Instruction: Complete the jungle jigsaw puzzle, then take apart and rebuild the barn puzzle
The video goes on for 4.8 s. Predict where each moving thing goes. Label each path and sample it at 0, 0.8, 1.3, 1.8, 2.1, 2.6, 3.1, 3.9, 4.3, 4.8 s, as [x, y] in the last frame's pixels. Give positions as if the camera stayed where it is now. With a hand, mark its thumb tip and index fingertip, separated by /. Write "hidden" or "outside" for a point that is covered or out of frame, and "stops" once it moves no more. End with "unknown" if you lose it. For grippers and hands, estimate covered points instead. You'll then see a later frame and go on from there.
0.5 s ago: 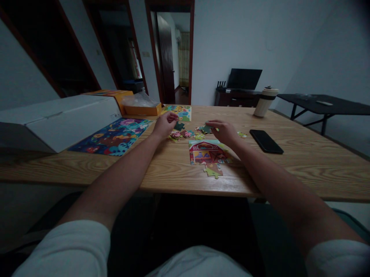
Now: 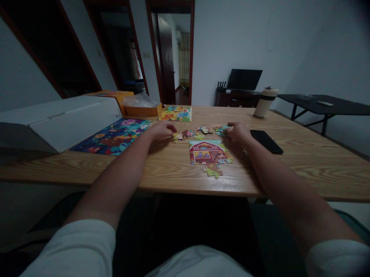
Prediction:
brown and green jigsaw piece: hidden hidden hidden hidden hidden [185, 126] [187, 130] [196, 131] [209, 137] [225, 127]
left hand: [174, 135]/[177, 134] [184, 136]/[183, 132] [190, 136]/[186, 133] [189, 136]/[193, 134] [189, 136]/[189, 134] [183, 128]/[187, 123] [183, 127]/[185, 121] [196, 126]/[198, 121] [203, 135]/[204, 131] [175, 124]/[176, 124]
right hand: [227, 129]/[227, 125] [219, 134]/[222, 128] [222, 128]/[225, 124] [228, 123]/[229, 122] [225, 128]/[226, 127] [223, 130]/[224, 127] [223, 133]/[223, 130] [213, 135]/[212, 131] [213, 138]/[210, 132] [229, 128]/[227, 125]

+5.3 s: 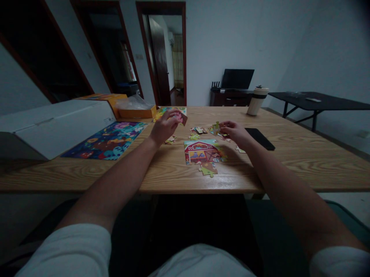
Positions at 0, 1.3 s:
left hand: [179, 121]/[181, 123] [189, 142]/[188, 138]

